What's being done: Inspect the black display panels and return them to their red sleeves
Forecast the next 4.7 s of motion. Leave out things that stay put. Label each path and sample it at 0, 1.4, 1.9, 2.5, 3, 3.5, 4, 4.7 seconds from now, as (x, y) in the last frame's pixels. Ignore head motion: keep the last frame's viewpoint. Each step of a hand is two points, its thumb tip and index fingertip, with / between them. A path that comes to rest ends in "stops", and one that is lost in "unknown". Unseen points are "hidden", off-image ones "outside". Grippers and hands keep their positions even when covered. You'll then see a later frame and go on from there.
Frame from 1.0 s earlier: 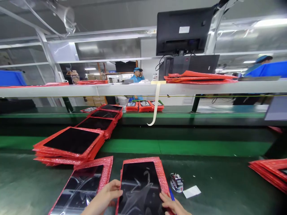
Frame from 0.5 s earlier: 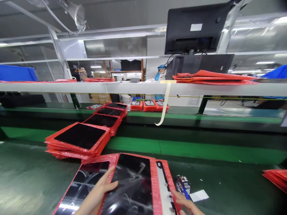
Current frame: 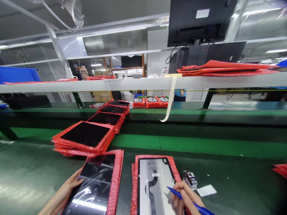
blue pen: (191, 202) (204, 212) (231, 207) (218, 177) (217, 190) (224, 190) (214, 199) (214, 187)
black display panel on red sleeve: (92, 186) (134, 156) stops
black display panel with silver back: (157, 188) (158, 174) (159, 166) (160, 155) (161, 158) (162, 158) (160, 159) (163, 159)
left hand: (86, 174)/(86, 166) (151, 179)/(149, 171) unknown
right hand: (180, 186)/(172, 190) (170, 197)/(179, 203) (212, 182)/(193, 171) (192, 162)/(185, 154) (185, 169)/(186, 171) (189, 176)/(180, 165) (184, 191)/(174, 165) (183, 162)/(183, 160)

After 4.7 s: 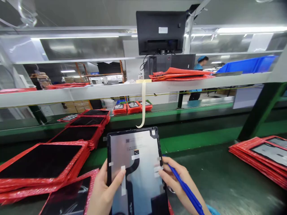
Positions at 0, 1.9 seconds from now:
blue pen: (186, 189) (187, 201)
black display panel with silver back: (136, 173) (125, 157)
left hand: (126, 165)/(120, 154) (85, 169)/(86, 170)
right hand: (158, 170)/(159, 167) (163, 198)/(159, 154)

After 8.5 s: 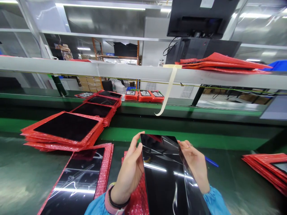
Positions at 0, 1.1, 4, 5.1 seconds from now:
blue pen: hidden (197, 158) (192, 183) (190, 204)
black display panel with silver back: (170, 178) (165, 183) (89, 178) (109, 163)
red bubble sleeve: (137, 194) (137, 194) (95, 180) (113, 163)
left hand: (141, 141)/(143, 132) (140, 151)/(134, 141) (77, 166)/(74, 165) (129, 174)/(128, 168)

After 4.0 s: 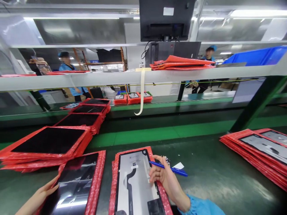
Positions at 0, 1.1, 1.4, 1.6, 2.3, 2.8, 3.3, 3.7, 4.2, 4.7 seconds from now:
blue pen: (170, 168) (170, 187) (173, 186) (181, 182) (177, 155) (179, 162) (178, 161) (181, 155) (177, 154) (178, 149)
black display panel with silver back: (75, 186) (83, 164) stops
black display panel with silver back: (137, 185) (135, 184) (137, 179) (137, 173) (131, 148) (130, 149) (133, 149) (133, 151) (129, 143) (141, 144)
red bubble sleeve: (81, 186) (82, 162) stops
left hand: (63, 179)/(61, 179) (115, 174)/(116, 169) (131, 177)/(132, 161) (127, 172)/(125, 155) (117, 140)/(112, 129) (118, 142)/(111, 130) (123, 144)/(115, 133) (120, 144)/(114, 131) (123, 144)/(120, 134) (136, 160)/(147, 154)
right hand: (163, 155)/(152, 159) (149, 189)/(160, 195) (151, 177)/(156, 185) (159, 168)/(159, 173) (155, 149)/(153, 141) (154, 156)/(153, 145) (153, 148)/(153, 151) (157, 144)/(155, 145) (159, 138)/(159, 128) (165, 144)/(161, 141)

